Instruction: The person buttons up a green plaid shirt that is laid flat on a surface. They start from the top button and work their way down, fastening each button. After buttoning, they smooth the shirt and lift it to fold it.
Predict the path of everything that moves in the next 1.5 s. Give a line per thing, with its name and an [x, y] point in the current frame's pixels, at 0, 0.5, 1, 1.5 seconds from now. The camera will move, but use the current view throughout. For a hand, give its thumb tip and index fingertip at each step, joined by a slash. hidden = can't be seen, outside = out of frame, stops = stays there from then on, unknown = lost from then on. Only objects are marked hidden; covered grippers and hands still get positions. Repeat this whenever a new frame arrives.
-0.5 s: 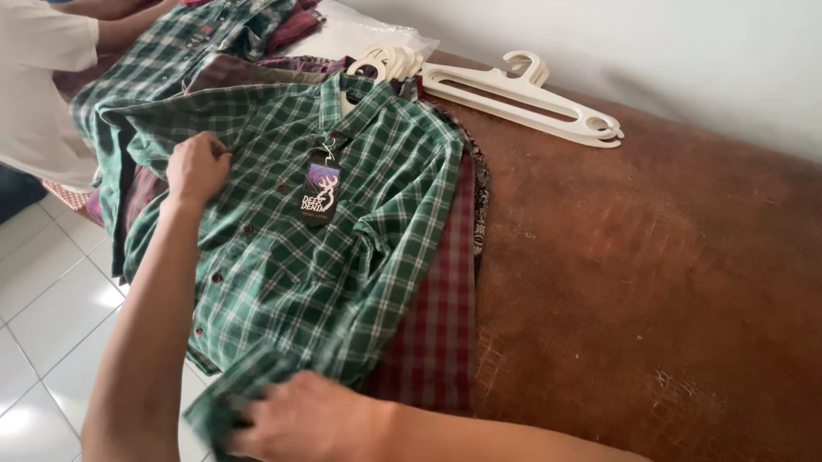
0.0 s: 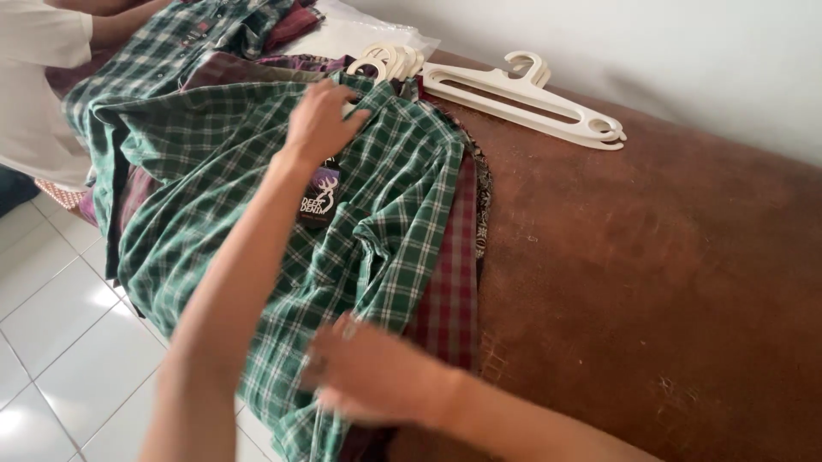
green plaid shirt on hanger: [283, 231] [278, 219] [280, 203] [273, 208]
left hand: [364, 113]/[349, 95] [377, 73]/[364, 82] [389, 4]/[387, 21] [376, 66]/[377, 72]
right hand: [326, 396]/[317, 386] [340, 358]/[343, 341] [336, 381]/[318, 359] [352, 381]/[338, 361]

